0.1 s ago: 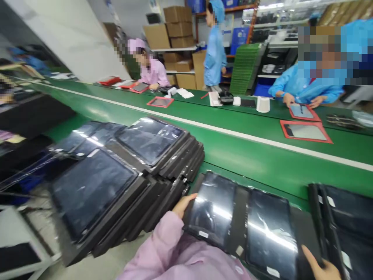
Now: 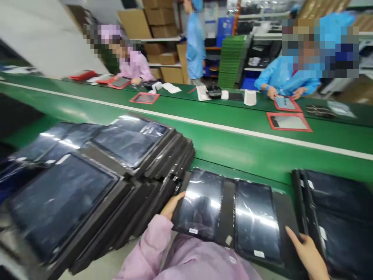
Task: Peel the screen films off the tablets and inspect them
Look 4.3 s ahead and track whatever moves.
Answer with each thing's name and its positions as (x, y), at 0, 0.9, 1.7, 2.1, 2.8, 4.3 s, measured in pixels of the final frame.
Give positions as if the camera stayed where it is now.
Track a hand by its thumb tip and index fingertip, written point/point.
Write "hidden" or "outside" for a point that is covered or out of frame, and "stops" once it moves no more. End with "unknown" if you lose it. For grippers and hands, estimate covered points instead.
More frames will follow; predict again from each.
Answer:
black foam sheet: (228, 214) (235, 203) stops
black tablet: (201, 204) (211, 196) stops
black tablet: (256, 221) (263, 206) stops
clear screen film: (201, 204) (210, 200) (203, 210) (196, 228) (219, 167) (213, 193)
clear screen film: (256, 221) (260, 205) (260, 205) (260, 205) (260, 205) (248, 236)
left hand: (189, 191)/(192, 198) (195, 197)/(192, 192) (194, 201)/(187, 187) (192, 203)/(190, 200) (197, 178)/(189, 171) (241, 209)/(236, 188)
right hand: (288, 226)/(287, 230) (251, 185)/(248, 179) (204, 220)/(207, 227) (226, 240)/(216, 239) (223, 170)/(223, 175) (295, 257)/(277, 246)

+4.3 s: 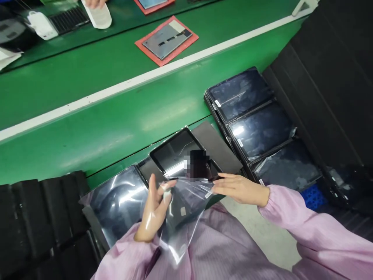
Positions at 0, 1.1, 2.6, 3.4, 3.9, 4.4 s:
black tablet: (185, 161) (192, 170) (131, 215) stops
black tablet: outside outside outside hidden (208, 167) (204, 160)
clear screen film: (182, 216) (189, 170) (130, 216) stops
clear screen film: hidden hidden hidden hidden (207, 169) (204, 161)
left hand: (168, 193)/(153, 173) (184, 218)/(196, 201) outside/(103, 275) outside/(125, 269) (185, 228)/(188, 210) (220, 198)/(216, 194)
right hand: (225, 188)/(210, 193) (194, 157)/(203, 147) unknown

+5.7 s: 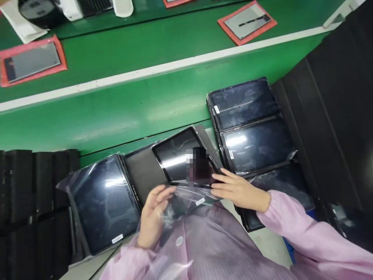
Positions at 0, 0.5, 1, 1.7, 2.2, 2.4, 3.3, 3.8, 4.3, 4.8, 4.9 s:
black tablet: hidden hidden hidden hidden hidden hidden outside outside outside (113, 237) (108, 245)
black tablet: (105, 204) (105, 204) (105, 204) (105, 204) hidden hidden outside outside (49, 276) (118, 230) (114, 238)
black tablet: (185, 159) (185, 159) (185, 159) (174, 197) (106, 210) (104, 212) outside outside (25, 278) (104, 235) (98, 241)
clear screen film: (184, 218) (182, 165) (180, 152) (176, 196) (104, 211) (102, 213) hidden hidden hidden hidden hidden
left hand: (166, 198)/(163, 190) (157, 178)/(161, 155) (158, 181)/(160, 156) (95, 242)/(101, 227) (73, 231)/(77, 211) (68, 233)/(75, 209) outside outside outside/(0, 274) (74, 188)/(94, 178) (70, 193)/(81, 173)
right hand: (224, 188)/(212, 191) (198, 163)/(201, 165) (199, 124)/(202, 137) (170, 179)/(188, 165) (107, 189)/(116, 182) (102, 186)/(114, 188) outside/(23, 255) outside/(24, 268) outside/(71, 232) (70, 264)/(84, 207) (75, 260)/(91, 208)

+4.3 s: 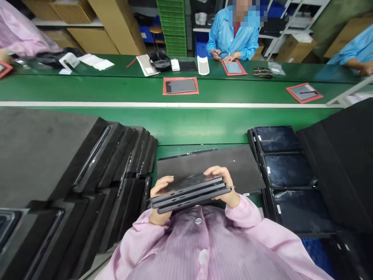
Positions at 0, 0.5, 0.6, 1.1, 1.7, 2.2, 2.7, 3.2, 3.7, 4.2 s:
black tablet: (194, 200) (209, 192) (207, 195) (197, 196) (194, 194) stops
black tablet: (189, 195) (205, 192) (203, 195) (194, 198) stops
black tablet: (186, 189) (200, 190) (198, 192) (189, 199) (187, 196) stops
left hand: (169, 198)/(165, 188) (187, 159)/(187, 158) (189, 159)/(187, 152) (183, 159)/(184, 151) (184, 159)/(183, 151) (185, 158)/(183, 151) (185, 162)/(184, 151) (186, 166)/(185, 149) stops
right hand: (210, 197)/(208, 174) (198, 193)/(200, 168) (195, 194)/(198, 171) (188, 156)/(188, 148) (189, 157)/(188, 150) (189, 158)/(188, 152) (190, 163)/(188, 151) (191, 169)/(188, 151) (190, 171)/(188, 151) (187, 159)/(188, 152)

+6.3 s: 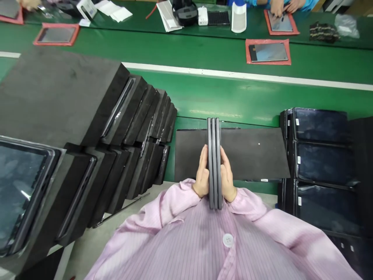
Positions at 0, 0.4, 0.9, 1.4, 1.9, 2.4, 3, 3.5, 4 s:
black tablet: (219, 163) (225, 166) (227, 156) (224, 144) (219, 138) (217, 128) (222, 119) (231, 124) (241, 124)
black tablet: (214, 163) (220, 166) (221, 156) (218, 144) (213, 137) (212, 127) (216, 118) (225, 120) (235, 119)
black tablet: (210, 163) (214, 166) (215, 156) (212, 144) (208, 137) (207, 127) (211, 118) (219, 118) (228, 118)
left hand: (206, 171)/(205, 148) (208, 140)/(218, 126) (212, 99)/(222, 115) (213, 80)/(218, 100) (208, 75)/(215, 94) (204, 69)/(212, 87) (203, 72)/(212, 77) (211, 69)/(220, 81) (223, 65)/(227, 83)
right hand: (222, 166)/(220, 149) (232, 142)/(231, 121) (225, 102)/(220, 97) (223, 94)/(218, 91) (220, 91)/(215, 88) (217, 86)/(213, 84) (218, 83)/(215, 77) (224, 83)/(219, 79) (233, 85)/(225, 81)

